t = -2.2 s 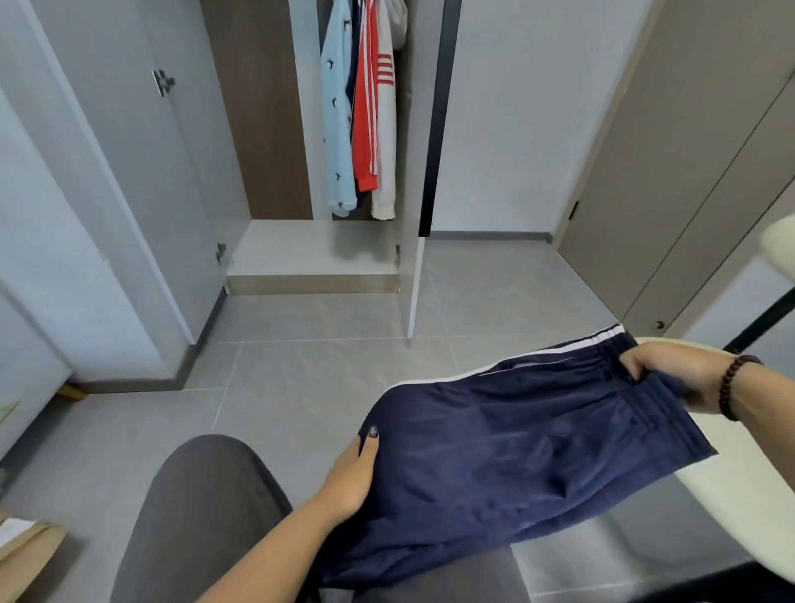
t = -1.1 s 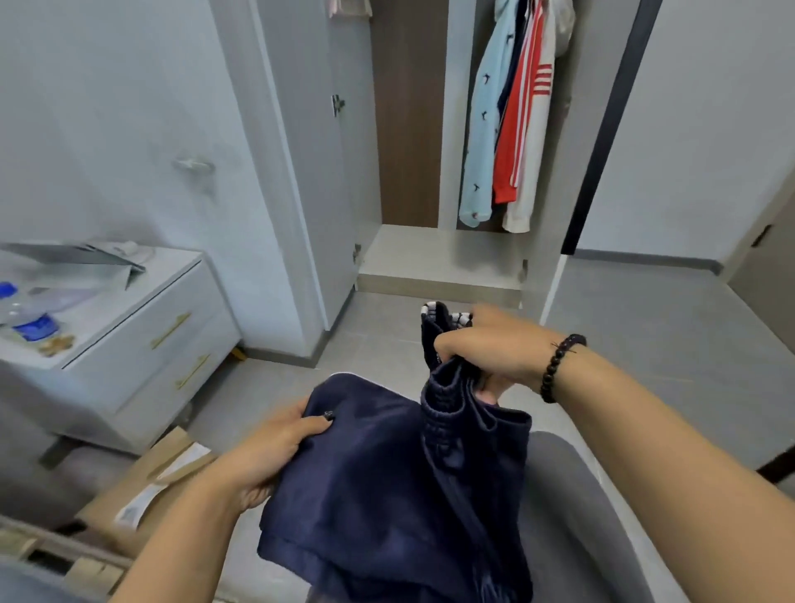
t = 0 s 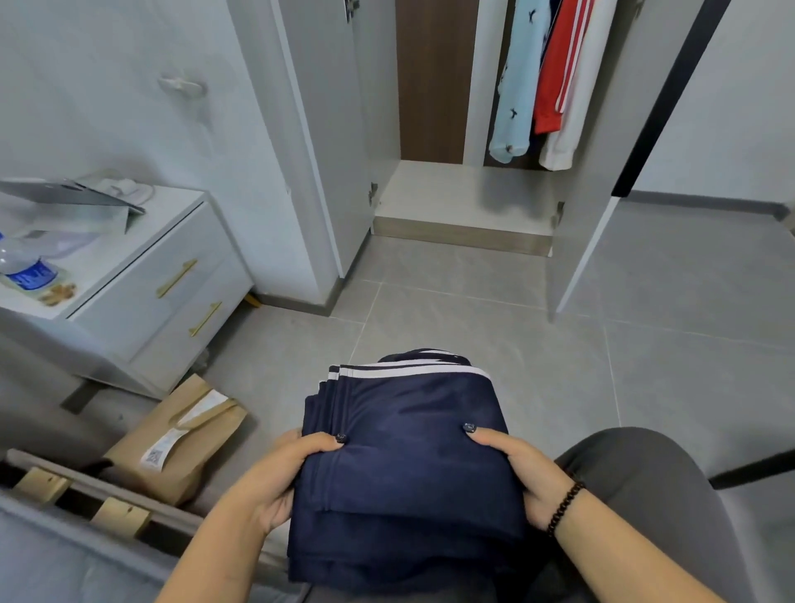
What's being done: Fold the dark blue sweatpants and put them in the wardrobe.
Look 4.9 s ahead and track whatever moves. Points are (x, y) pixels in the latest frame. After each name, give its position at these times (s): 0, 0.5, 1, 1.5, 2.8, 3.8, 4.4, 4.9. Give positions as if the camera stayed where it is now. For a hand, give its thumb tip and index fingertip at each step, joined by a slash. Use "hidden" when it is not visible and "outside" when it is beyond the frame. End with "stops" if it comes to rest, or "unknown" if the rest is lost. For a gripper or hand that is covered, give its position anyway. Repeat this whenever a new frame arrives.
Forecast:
dark blue sweatpants with white stripes: (405, 470) (454, 312) (467, 40) outside outside outside outside outside
left hand: (348, 455)/(353, 443) (407, 292)/(408, 280) (405, 26)/outside outside outside outside outside outside
right hand: (458, 436)/(443, 439) (497, 299)/(491, 302) (542, 47)/(535, 64) outside outside outside outside outside

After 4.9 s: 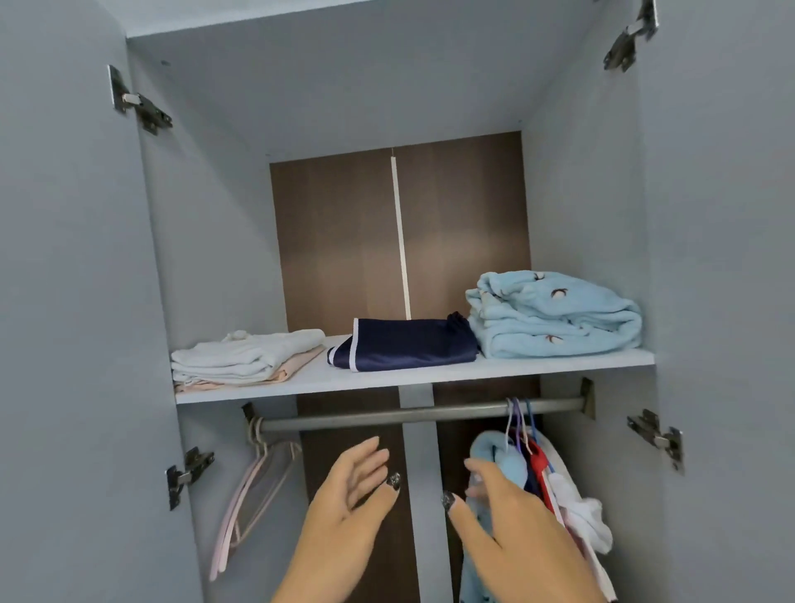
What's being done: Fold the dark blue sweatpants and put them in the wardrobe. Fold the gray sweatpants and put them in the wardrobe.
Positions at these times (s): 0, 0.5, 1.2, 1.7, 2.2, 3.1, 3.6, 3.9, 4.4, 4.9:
left hand: (393, 494)/(389, 446) outside unknown

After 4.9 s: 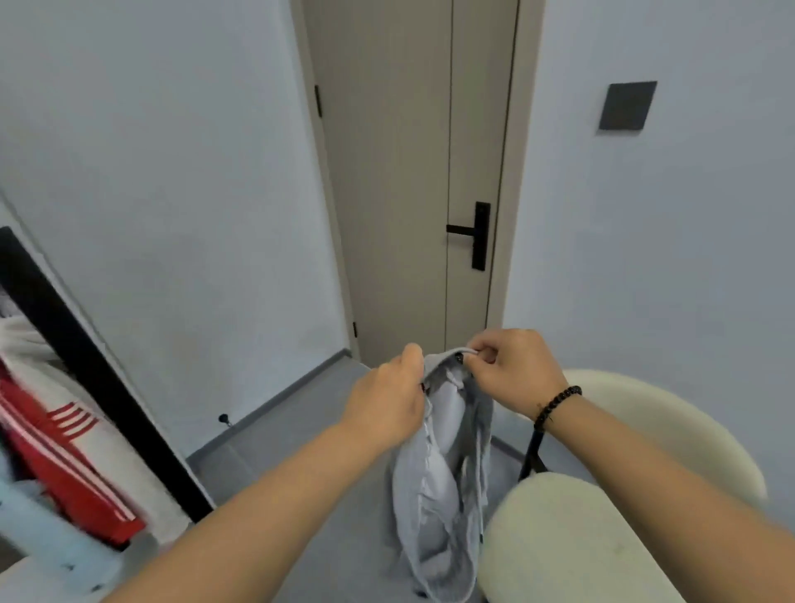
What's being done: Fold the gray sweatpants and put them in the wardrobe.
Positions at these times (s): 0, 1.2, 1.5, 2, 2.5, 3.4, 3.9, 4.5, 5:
gray sweatpants: (441, 472) outside outside outside outside outside outside outside outside
left hand: (414, 379)/(413, 373) outside unknown
right hand: (465, 353)/(464, 366) outside outside outside outside outside outside outside outside

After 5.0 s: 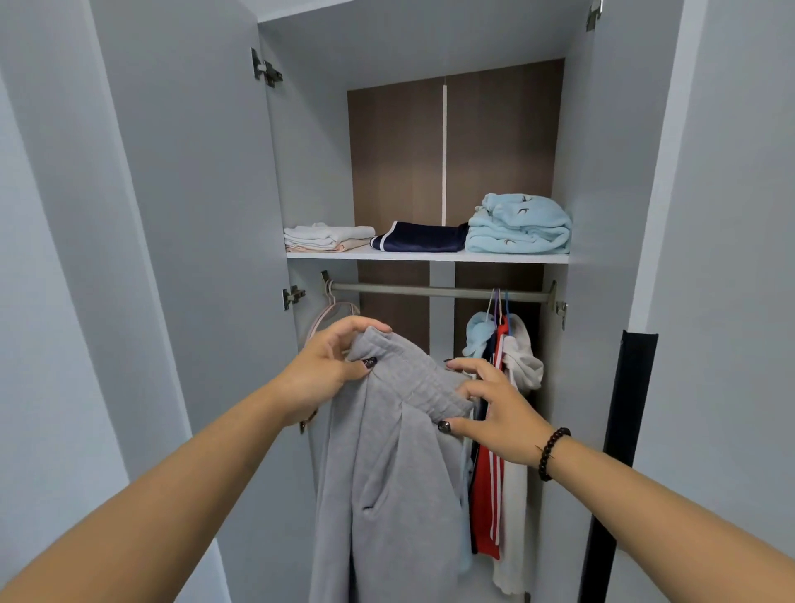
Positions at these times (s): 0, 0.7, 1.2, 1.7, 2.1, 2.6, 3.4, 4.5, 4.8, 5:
gray sweatpants: (395, 479) (382, 509) (352, 516) (358, 491) (392, 546) (393, 545) (359, 349) (366, 278) (398, 212) (414, 195)
left hand: (364, 370)/(389, 336) (310, 397)/(334, 383) (323, 380)/(343, 354) (362, 495)/(366, 471) (383, 433)/(401, 438) (384, 471)/(382, 466) (302, 309)/(292, 289) (331, 261)/(327, 229) (359, 195)/(360, 173) (379, 178)/(368, 148)
right hand: (443, 424)/(459, 418) (428, 373)/(414, 330) (405, 400)/(388, 393) (342, 322)/(348, 316) (429, 383)/(440, 390) (441, 457)/(431, 461) (423, 278)/(430, 286) (401, 263)/(412, 239) (427, 193)/(431, 179) (440, 177)/(443, 167)

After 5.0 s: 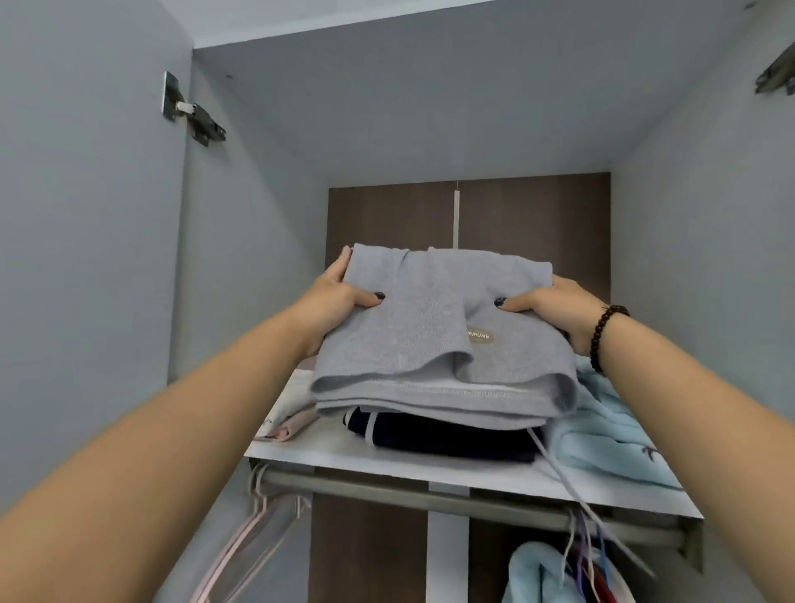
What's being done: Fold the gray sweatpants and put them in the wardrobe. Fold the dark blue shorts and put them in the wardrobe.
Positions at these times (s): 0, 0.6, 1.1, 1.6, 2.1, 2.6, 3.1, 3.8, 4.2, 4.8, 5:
gray sweatpants: (445, 336) (448, 392) (440, 394) (446, 390) stops
left hand: (378, 300)/(360, 247) (397, 342)/(386, 322) (433, 418)/(436, 378) (422, 415)/(425, 376) (397, 441)/(390, 407) outside unknown
right hand: (499, 307)/(503, 289) (494, 349)/(512, 316) (467, 412)/(462, 384) (470, 421)/(467, 383) (476, 478)/(484, 434) outside unknown

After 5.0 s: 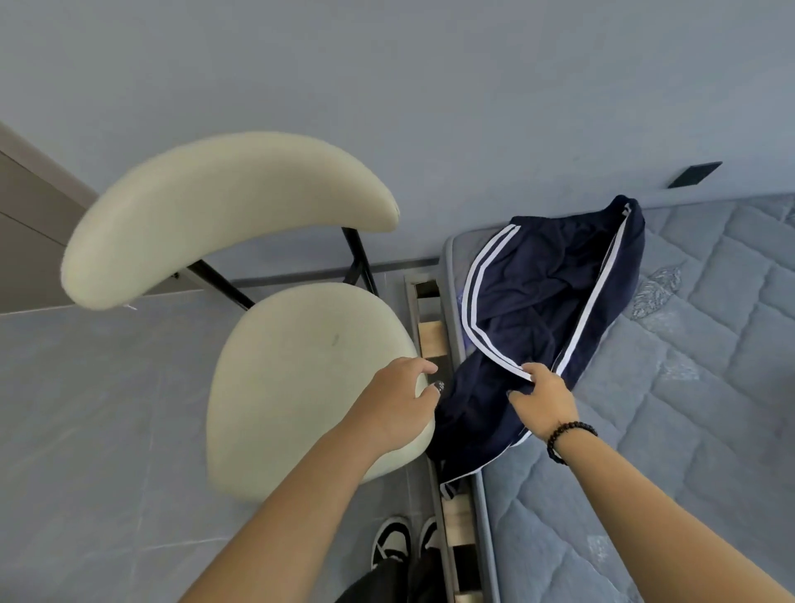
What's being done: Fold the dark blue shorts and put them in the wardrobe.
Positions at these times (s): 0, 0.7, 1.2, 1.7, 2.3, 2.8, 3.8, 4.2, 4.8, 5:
dark blue shorts with double white stripes: (537, 317) (543, 319) (545, 361) (499, 458) outside hidden hidden hidden hidden hidden
left hand: (434, 381)/(437, 363) (428, 405)/(440, 392) (459, 422)/(471, 409) (419, 497)/(460, 486) outside unknown
right hand: (510, 390)/(522, 364) (492, 374)/(487, 364) (493, 501)/(474, 473) (486, 411)/(472, 399) outside unknown

